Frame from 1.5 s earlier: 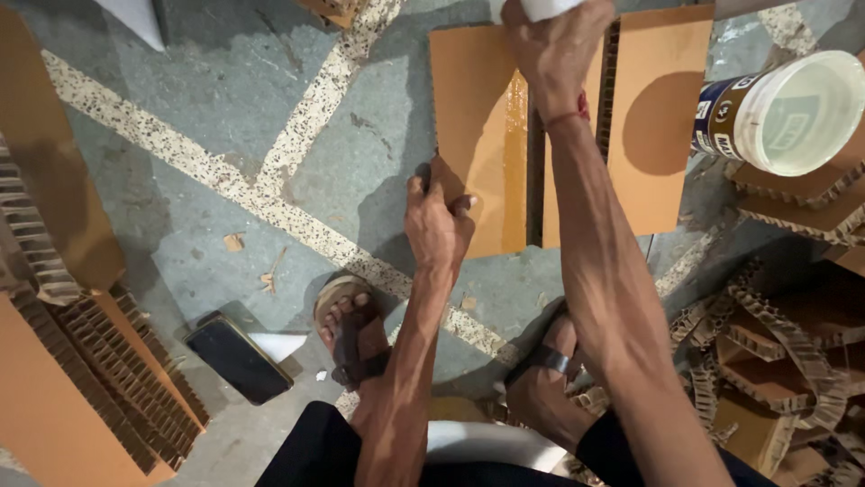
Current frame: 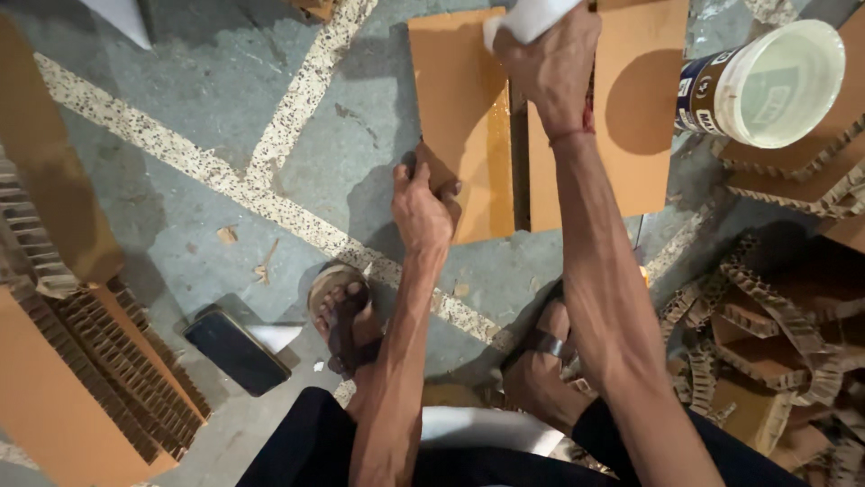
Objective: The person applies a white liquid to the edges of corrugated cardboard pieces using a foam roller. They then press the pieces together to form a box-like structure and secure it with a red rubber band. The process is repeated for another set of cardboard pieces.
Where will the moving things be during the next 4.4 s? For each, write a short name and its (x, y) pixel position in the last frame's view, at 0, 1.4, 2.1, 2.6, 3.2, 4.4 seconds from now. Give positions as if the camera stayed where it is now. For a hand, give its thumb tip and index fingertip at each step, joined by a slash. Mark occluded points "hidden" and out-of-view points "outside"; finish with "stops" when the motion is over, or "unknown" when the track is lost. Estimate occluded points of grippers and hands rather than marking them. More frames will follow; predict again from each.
grooved three-panel honeycomb cardboard: (551, 115) (550, 123) (537, 132) (536, 131) (537, 129) (542, 120)
white foam applicator strip: (532, 19) (576, 232) (772, 90) (842, 112) (698, 227) (640, 193)
left hand: (443, 186)/(429, 159) (453, 185)/(424, 139) (454, 199)/(444, 116) (440, 183)/(443, 111) (439, 179)/(441, 111) (445, 175)/(446, 105)
right hand: (501, 28)/(526, 20) (532, 252)/(550, 242) (721, 114)/(752, 88) (815, 116)/(811, 119) (647, 219)/(665, 211) (619, 167)/(631, 172)

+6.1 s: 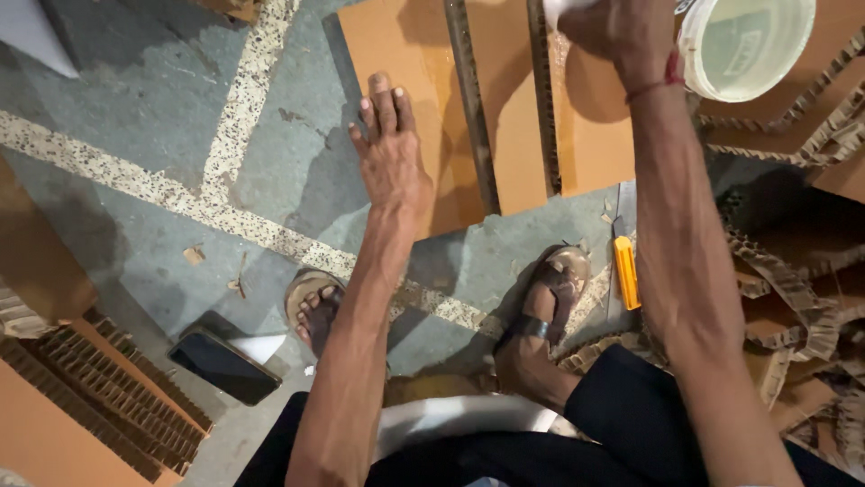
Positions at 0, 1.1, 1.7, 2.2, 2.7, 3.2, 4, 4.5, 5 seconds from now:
grooved three-panel honeycomb cardboard: (503, 95) (496, 96) (500, 87) (498, 89) (495, 90) (499, 72) (502, 95) stops
white foam applicator strip: hidden (617, 153) (596, 79) (579, 16) (597, 160) (609, 133) (601, 3) (601, 117) (647, 117)
left hand: (402, 164)/(395, 89) (403, 160)/(394, 87) (406, 155)/(391, 85) (404, 153)/(392, 82) (400, 161)/(388, 84) (403, 125)/(379, 62) (409, 161)/(394, 89) (409, 160)/(399, 90) (410, 162)/(400, 93)

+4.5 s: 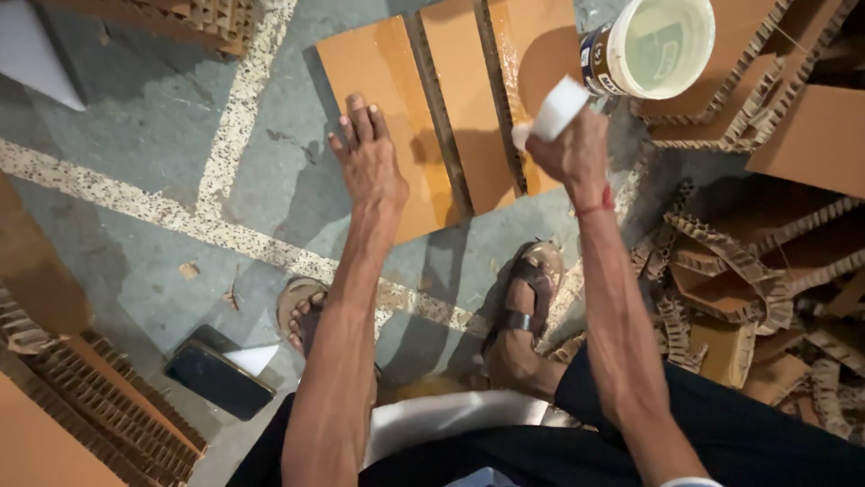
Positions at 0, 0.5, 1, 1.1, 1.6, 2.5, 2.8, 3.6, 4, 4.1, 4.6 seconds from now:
white foam applicator strip: (551, 112) (591, 108) (565, 133) (569, 151) (606, 136) (743, 112) (693, 12) (734, 51) (619, 172) (599, 191) (575, 165)
right hand: (522, 130)/(540, 106) (544, 118)/(564, 103) (535, 144)/(548, 121) (540, 164)/(552, 139) (563, 138)/(565, 133) (667, 101)/(697, 86) (656, 44)/(671, 21) (714, 66)/(711, 68) (583, 178)/(598, 166) (567, 192)/(580, 183) (550, 152)/(566, 143)

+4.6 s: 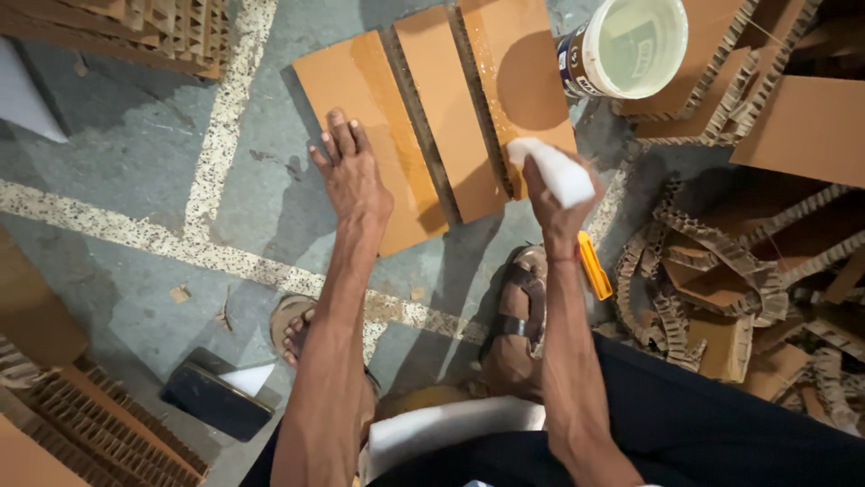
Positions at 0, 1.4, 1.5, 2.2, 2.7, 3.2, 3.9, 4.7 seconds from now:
white foam applicator strip: (554, 169) (504, 40) (499, 26) (580, 168) (575, 198) (671, 147) (642, 122) (642, 122)

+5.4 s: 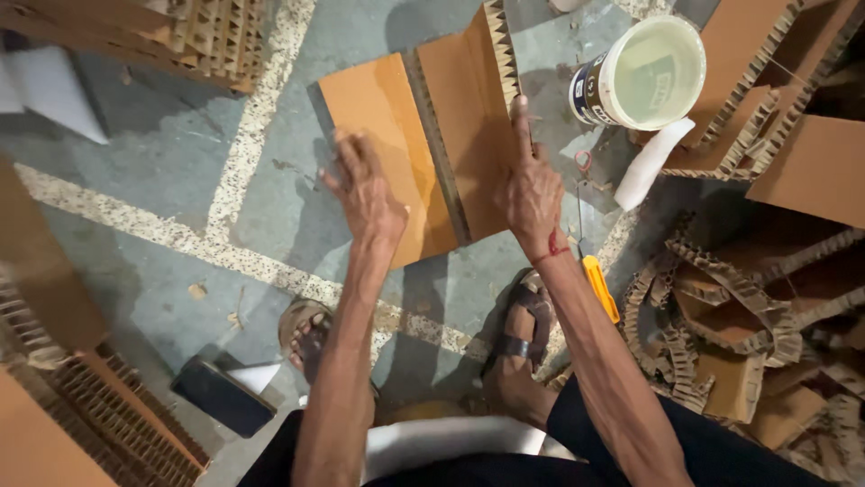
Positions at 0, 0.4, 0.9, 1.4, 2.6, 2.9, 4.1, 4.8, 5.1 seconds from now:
left hand: (395, 202)/(351, 140) (393, 178)/(345, 161) (439, 174)/(389, 113) (446, 170)/(392, 110) (448, 171)/(390, 112) (446, 170)/(392, 112) (452, 170)/(395, 117) stops
right hand: (515, 170)/(527, 101) (494, 186)/(527, 108) (489, 178)/(520, 112) (468, 176)/(516, 112) (479, 175)/(511, 115) (481, 173)/(514, 116) (473, 177)/(511, 121) (478, 177)/(514, 121) (482, 178)/(511, 114)

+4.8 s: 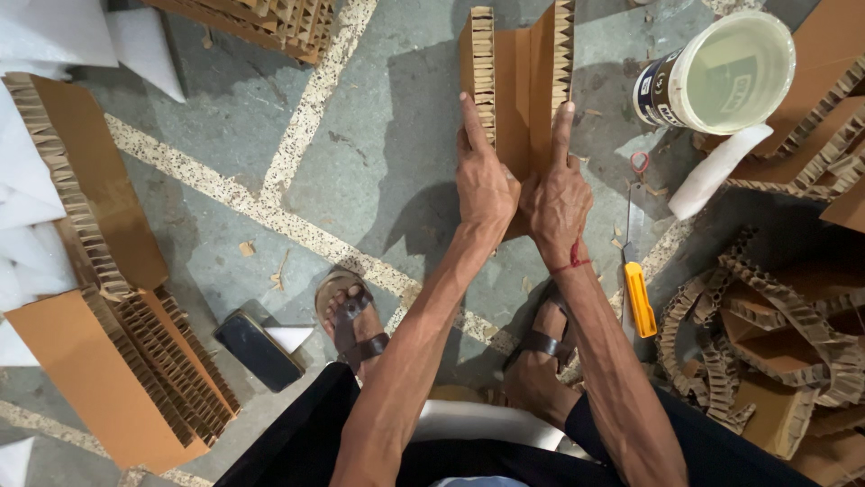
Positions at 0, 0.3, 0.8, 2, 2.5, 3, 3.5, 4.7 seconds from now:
grooved three-panel honeycomb cardboard: (514, 130) (515, 130) (505, 168) stops
left hand: (507, 157)/(459, 96) (505, 160)/(461, 98) (489, 142)/(451, 117) (486, 161)/(451, 90) (485, 160)/(453, 88) (483, 155)/(454, 90) (484, 153)/(457, 87) (482, 146)/(469, 90)
right hand: (531, 167)/(578, 111) (536, 167)/(579, 102) (517, 186)/(546, 135) (517, 173)/(524, 133) (517, 173)/(525, 141) (508, 172)/(521, 138) (501, 224)/(514, 192) (484, 244)/(504, 213)

